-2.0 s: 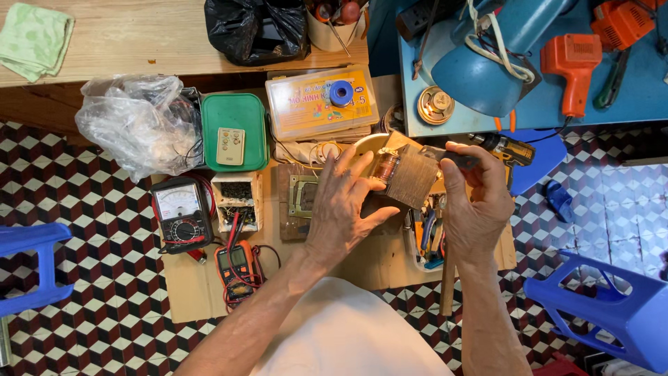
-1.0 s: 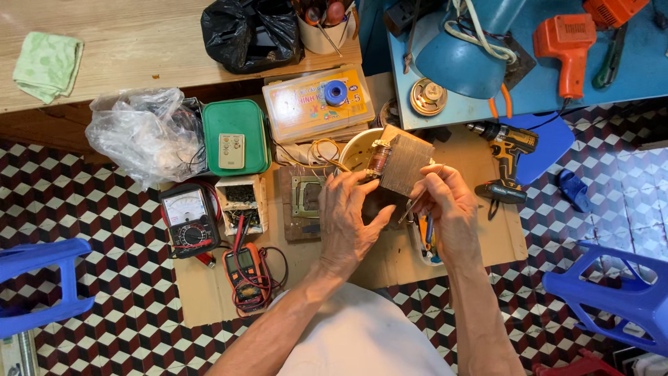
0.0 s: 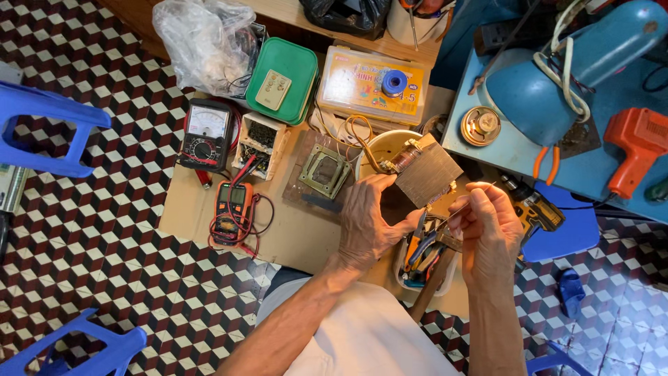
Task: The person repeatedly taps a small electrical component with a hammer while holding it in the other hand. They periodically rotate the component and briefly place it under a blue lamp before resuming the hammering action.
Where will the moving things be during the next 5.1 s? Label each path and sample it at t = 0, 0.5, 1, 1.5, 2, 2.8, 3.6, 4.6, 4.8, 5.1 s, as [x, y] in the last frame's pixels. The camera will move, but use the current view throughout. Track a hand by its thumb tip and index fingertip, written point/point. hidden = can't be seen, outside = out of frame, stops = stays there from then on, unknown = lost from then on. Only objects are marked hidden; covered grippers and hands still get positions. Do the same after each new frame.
thin dark metal strip: [449, 218] [447, 210] [440, 175] [439, 176] [433, 179] [448, 187] [431, 104] [433, 104] [455, 123] [480, 169]
left hand: [422, 213]/[391, 178] [415, 204]/[390, 172] [406, 206]/[384, 168] [388, 180]/[387, 150] [387, 184]/[391, 163] [378, 192]/[364, 176] [373, 191]/[365, 184] [365, 182]/[366, 187] stops
right hand: [478, 195]/[472, 187] [479, 190]/[476, 181] [450, 176]/[458, 161] [448, 177]/[454, 163] [441, 182]/[449, 170] [458, 186]/[462, 177] [442, 96]/[441, 91] [443, 94]/[443, 90] [465, 120]/[461, 118] [493, 163]/[501, 151]

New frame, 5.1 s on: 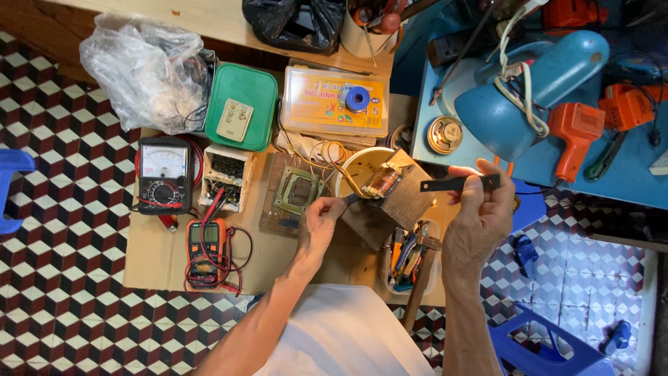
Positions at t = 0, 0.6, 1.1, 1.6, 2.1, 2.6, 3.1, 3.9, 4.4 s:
thin dark metal strip: [460, 184] [449, 177] [449, 177] [445, 177] [444, 178] [438, 177] [431, 174] hidden hidden
thin dark metal strip: [351, 200] [364, 208] [365, 207] [362, 206] [362, 205] [361, 205] [361, 204] [358, 202] [349, 196]
left hand: [342, 201]/[341, 203] [374, 221]/[362, 228] [390, 212]/[369, 235] [389, 211]/[372, 235] [388, 212]/[371, 235] [388, 212]/[371, 236] [389, 211]/[371, 236] [388, 209]/[370, 234] [337, 206]/[328, 200]
right hand: [472, 178]/[478, 165] [443, 180]/[457, 168] [439, 180]/[454, 167] [437, 181]/[451, 168] [437, 182]/[450, 170] [429, 182]/[444, 167] [423, 172]/[435, 163] [414, 168]/[412, 156] [416, 156]/[414, 153]

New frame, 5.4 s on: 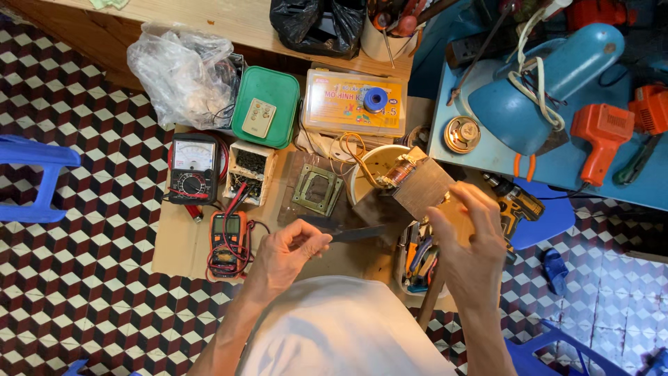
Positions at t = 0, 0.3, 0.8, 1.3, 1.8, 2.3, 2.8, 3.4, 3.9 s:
thin dark metal strip: [355, 234] [423, 254] [437, 201] [435, 196] [427, 195] [412, 196] [406, 199] hidden hidden
left hand: [323, 238]/[321, 242] [383, 250]/[383, 259] [395, 220]/[394, 202] [395, 220]/[394, 200] [393, 220]/[393, 200] [392, 221]/[393, 198] [390, 211]/[393, 196] [385, 211]/[387, 201] [343, 214]/[345, 206]
right hand: [429, 218]/[450, 191] [434, 263]/[435, 240] [447, 209]/[456, 193] [445, 202]/[453, 187] [430, 201]/[440, 185] [405, 201]/[418, 184] [395, 209]/[415, 187] [423, 222]/[432, 213] [380, 230]/[384, 229]

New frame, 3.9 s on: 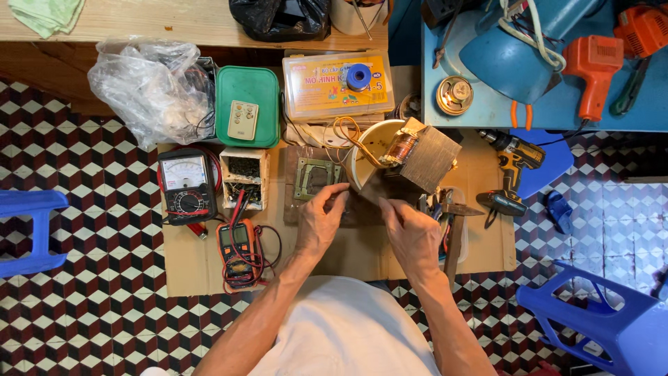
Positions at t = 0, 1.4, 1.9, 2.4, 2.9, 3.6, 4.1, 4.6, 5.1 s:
thin dark metal strip: [317, 214] [317, 214] [317, 214] [330, 235] [367, 243] [505, 187] [533, 157] [504, 152] [506, 151]
small stack of dark metal strips: [315, 214] [315, 214] [315, 214] [328, 238] [360, 241] [376, 186] [395, 176] [346, 189] [392, 190]
left hand: [341, 197]/[342, 188] [315, 206]/[311, 202] [304, 231]/[309, 218] [330, 250]/[326, 246] [364, 250]/[363, 235] [360, 199]/[367, 187] [395, 188]/[396, 160] [335, 197]/[343, 197] [393, 203]/[388, 196]
right hand: [383, 205]/[387, 203] [357, 248]/[362, 249] [370, 272]/[374, 270] [373, 252]/[365, 255] [382, 234]/[380, 231] [482, 184]/[483, 179] [522, 155]/[527, 138] [505, 150]/[508, 137] [480, 149]/[488, 134]

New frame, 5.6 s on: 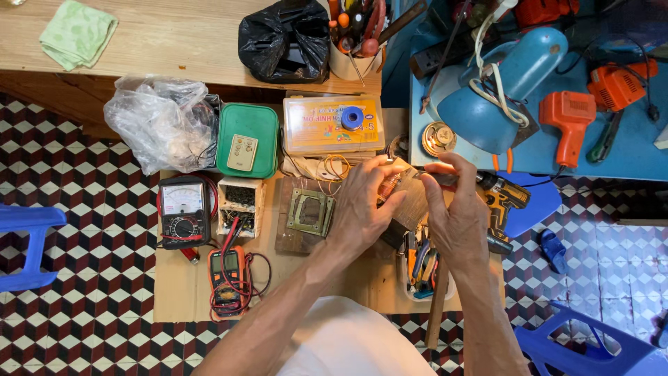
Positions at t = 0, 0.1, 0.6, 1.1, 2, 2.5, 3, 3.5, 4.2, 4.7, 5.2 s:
transformer with copper coil and steel core: [405, 195] [404, 194] [403, 194] [402, 193] [398, 193] [398, 193] [395, 200] [404, 202] [402, 198] [407, 203] [406, 211]
hammer with wooden handle: [439, 292] [439, 292] [439, 292] [439, 292] [439, 292] [439, 292] [439, 292] [439, 292] [439, 292] [439, 292] [447, 279]
thin dark metal strip: [438, 178] [437, 175] [433, 172] [434, 172] [422, 168] [421, 166] [416, 172] hidden hidden hidden hidden
left hand: [403, 195]/[395, 167] [404, 195]/[394, 164] [406, 197]/[385, 159] [407, 196]/[384, 160] [403, 196]/[381, 161] [403, 196]/[381, 160] [404, 196]/[392, 155] [410, 200]/[416, 168] [410, 200]/[413, 167] [412, 201]/[420, 169] [416, 192]/[423, 175]
right hand: [424, 178]/[443, 157] [425, 176]/[444, 155] [424, 176]/[440, 156] [423, 176]/[441, 154] [409, 167]/[421, 148] [410, 165]/[423, 149] [404, 179]/[438, 138] [436, 160]/[419, 158] [431, 164]/[418, 158] [473, 242]/[473, 241] [439, 280]/[450, 275]

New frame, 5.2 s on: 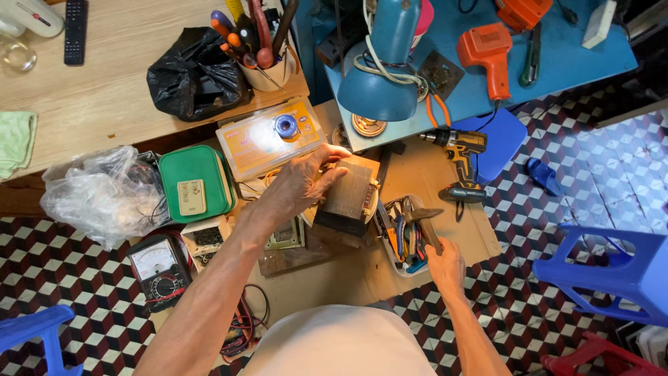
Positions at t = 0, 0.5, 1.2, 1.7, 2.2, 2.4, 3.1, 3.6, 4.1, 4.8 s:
hammer with wooden handle: [431, 238] [411, 185] [375, 176] [369, 176] [368, 175] [362, 179] [376, 173] [365, 180] [364, 175] [360, 178]
left hand: [345, 171]/[347, 153] [347, 169]/[345, 153] [348, 168]/[346, 155] [352, 185]/[344, 138] [351, 184]/[347, 150] [353, 183]/[348, 153] [351, 184]/[348, 155] [350, 185]/[344, 157] stops
right hand: [426, 242]/[436, 233] [410, 196]/[417, 162] [379, 185]/[379, 157] [375, 183]/[376, 157] [375, 182]/[377, 156] [373, 183]/[376, 157] [375, 178]/[383, 154] [372, 183]/[377, 164] [369, 182]/[375, 163] [366, 184]/[373, 165]

